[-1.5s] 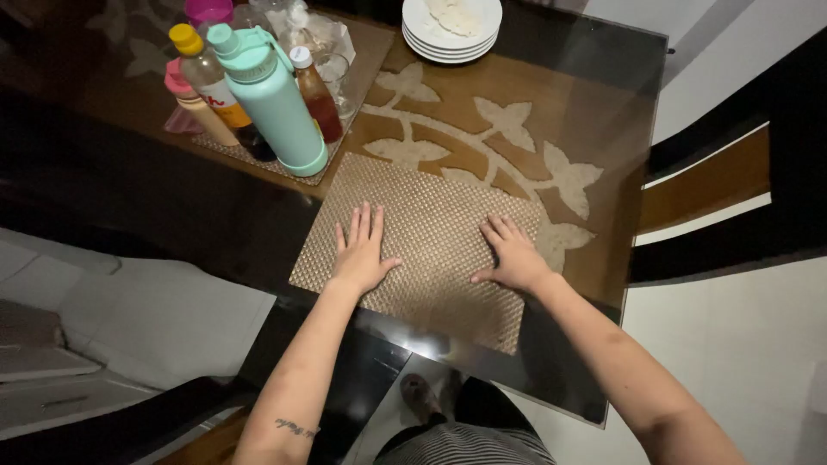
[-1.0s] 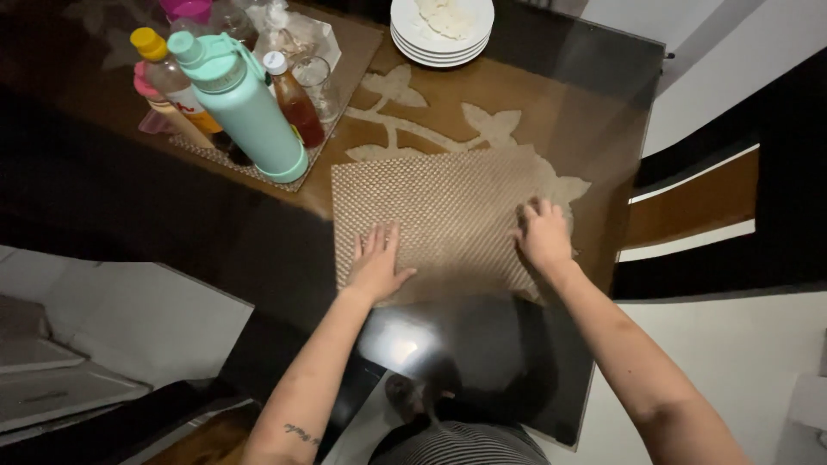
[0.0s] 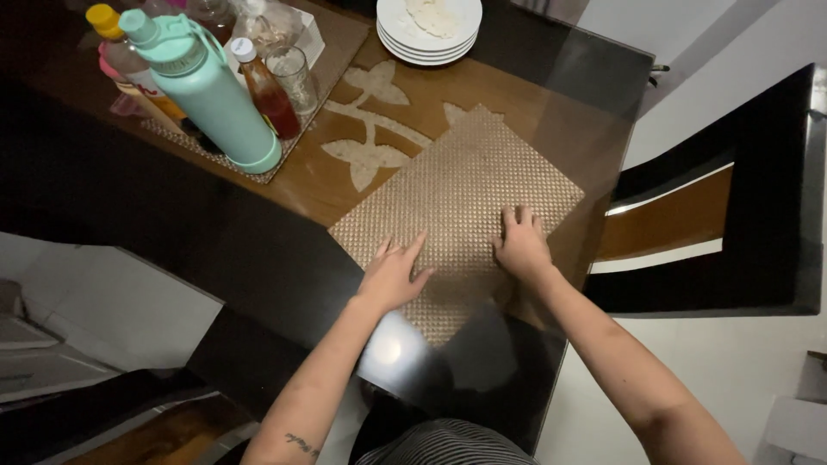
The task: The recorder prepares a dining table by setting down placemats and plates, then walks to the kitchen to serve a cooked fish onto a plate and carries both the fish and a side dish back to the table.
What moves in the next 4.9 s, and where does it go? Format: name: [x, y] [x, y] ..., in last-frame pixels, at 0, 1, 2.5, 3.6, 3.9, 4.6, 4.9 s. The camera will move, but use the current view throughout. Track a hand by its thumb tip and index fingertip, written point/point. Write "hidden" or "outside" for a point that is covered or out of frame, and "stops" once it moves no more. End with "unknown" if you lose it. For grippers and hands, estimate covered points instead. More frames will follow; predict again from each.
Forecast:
woven tan placemat: [457, 220] [473, 212] [482, 214] [475, 214] stops
left hand: [432, 272]/[423, 229] [428, 289]/[421, 247] [428, 224]/[408, 191] [451, 240]/[421, 209] [450, 240]/[421, 209] [524, 270]/[489, 240] [552, 292]/[513, 264]
right hand: [491, 238]/[509, 206] [492, 239]/[516, 198] [500, 216]/[515, 182] [517, 235]/[528, 199] [519, 235]/[529, 201] [564, 291]/[564, 243] [604, 329]/[592, 282]

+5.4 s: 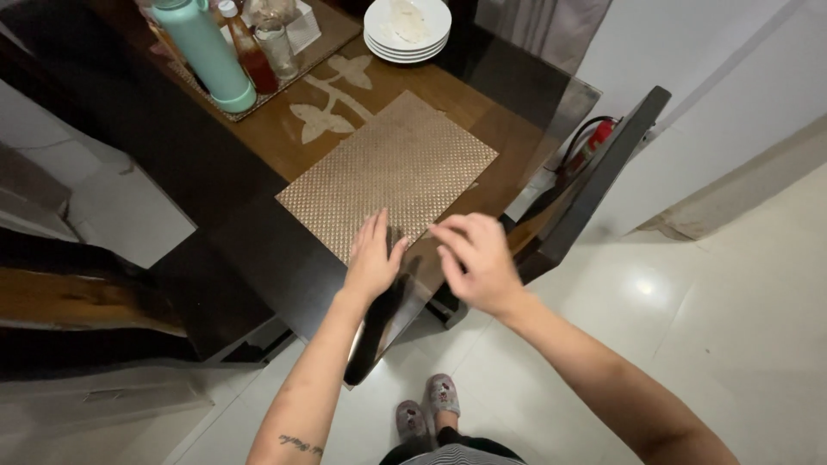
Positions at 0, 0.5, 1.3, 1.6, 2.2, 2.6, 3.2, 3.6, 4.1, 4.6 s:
black and brown dining chair: [558, 207] [558, 207] [556, 212] [557, 206] [565, 201] [579, 192] [584, 193] [591, 208] [612, 222] [645, 241]
left hand: [405, 240]/[381, 208] [425, 234]/[404, 202] [496, 199]/[472, 172] [502, 195]/[477, 170] [507, 190]/[481, 164] [503, 185]/[477, 159] [495, 175]/[470, 148] [504, 170]/[481, 142] [536, 151]/[514, 117] [572, 145]/[552, 108]
right hand: [443, 250]/[436, 228] [573, 182]/[581, 161] [643, 142]/[643, 124] [642, 148]/[636, 129] [655, 137]/[601, 149] [684, 98]/[630, 114] [697, 78]/[639, 91] [726, 100]/[665, 109] [759, 108]/[691, 120] [819, 125]/[745, 131]

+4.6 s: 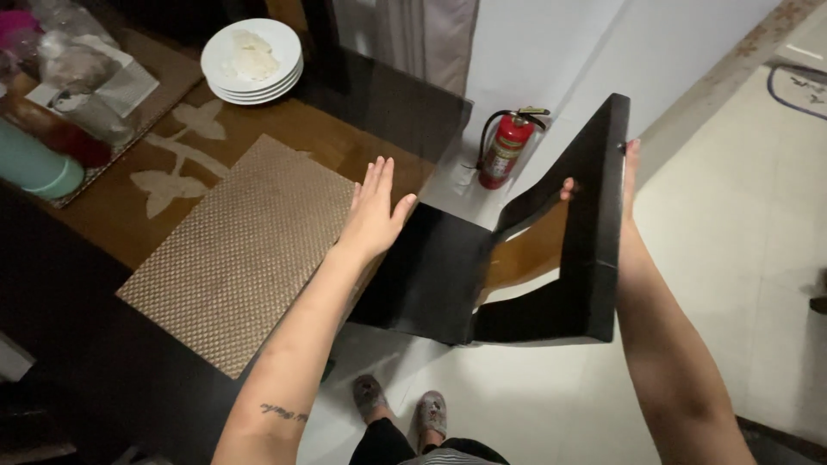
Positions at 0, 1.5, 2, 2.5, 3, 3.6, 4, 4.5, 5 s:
black and brown dining chair: [540, 252] [617, 276] [617, 276] [617, 276] [617, 276] [617, 276] [617, 276] [617, 276] hidden
left hand: [411, 197]/[386, 157] [414, 188]/[390, 147] [279, 169]/[250, 137] [223, 184]/[195, 158] [194, 202]/[166, 182] [189, 199]/[160, 184] [186, 157]/[180, 156] [208, 103]/[205, 106] [233, 92]/[217, 93]
right hand: [644, 142]/[587, 149] [561, 133]/[585, 94] [391, 126]/[401, 97] [315, 148]/[321, 125] [287, 159]/[295, 131] [286, 162]/[295, 138] [309, 125]/[318, 110] [304, 68]/[310, 66] [301, 54]/[302, 52]

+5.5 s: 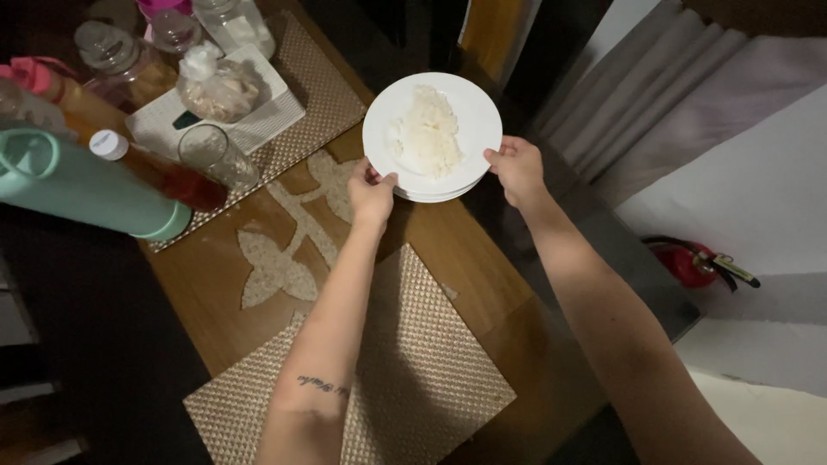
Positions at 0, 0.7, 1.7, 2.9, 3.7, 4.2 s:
white plate with rice: [432, 133] [378, 199] [240, 286] [235, 294] stops
left hand: [394, 177]/[376, 156] [330, 246]/[312, 227] [204, 351]/[178, 328] [175, 322]/[142, 310] [363, 192]/[353, 180] [381, 174]/[380, 166]
right hand: [487, 150]/[492, 141] [446, 209]/[448, 188] [311, 277]/[315, 253] [370, 247]/[375, 227] [483, 167]/[495, 151] [485, 142]/[491, 138]

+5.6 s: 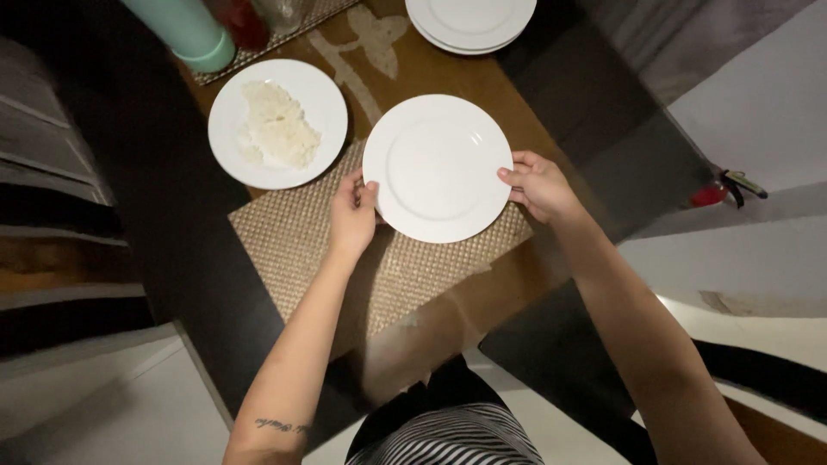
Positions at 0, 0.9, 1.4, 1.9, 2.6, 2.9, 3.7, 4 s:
empty white plate: [437, 168] [427, 230] [417, 220] stops
empty white plate: [470, 10] [470, 10] [470, 10] [470, 10] [470, 10] [464, 4] [462, 19] [451, 23]
left hand: [373, 184]/[371, 173] [363, 247]/[363, 233] [355, 238]/[354, 226] [342, 186]/[335, 177] [400, 70]/[399, 65] [413, 45]/[409, 39] [427, 46]/[415, 33] [415, 63]/[396, 45]
right hand: [501, 168]/[499, 158] [487, 227]/[487, 212] [478, 214]/[483, 198] [507, 154]/[509, 144] [511, 37]/[518, 28] [513, 21]/[525, 7] [521, 14]/outside [517, 20]/outside

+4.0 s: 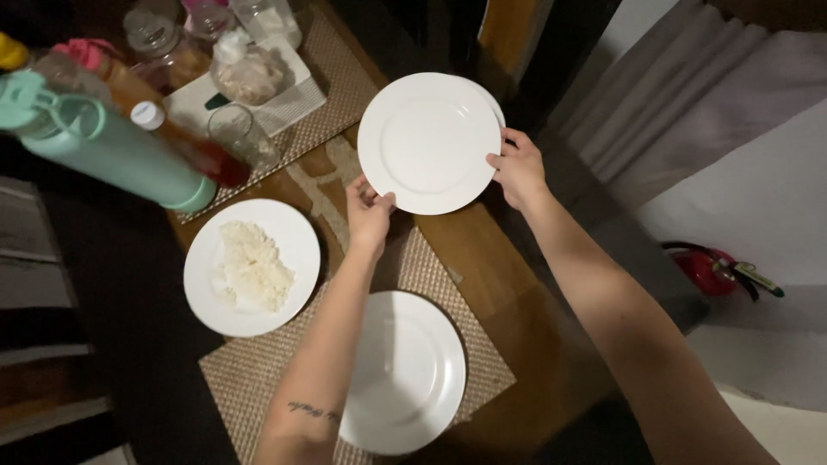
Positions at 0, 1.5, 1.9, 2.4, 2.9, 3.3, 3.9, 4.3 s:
white plate with rice: [252, 267] [252, 267] [252, 267] [264, 254] [278, 239] [271, 243] stops
empty white plate: [429, 143] [176, 315] [140, 328] [142, 333] [146, 323] [139, 316] [132, 324] [132, 324]
left hand: [389, 195]/[371, 176] [93, 406]/[85, 383] [65, 409]/[61, 390] [77, 405]/[75, 388] [89, 391]/[86, 376] [105, 376]/[83, 368] [130, 348]/[93, 337] [204, 306]/[183, 289]
right hand: [489, 154]/[499, 131] [225, 337]/[230, 302] [263, 300]/[266, 296] [313, 273]/[315, 264] [327, 265]/[327, 256] [318, 270]/[321, 256] [373, 233]/[382, 225] [428, 194]/[424, 198]

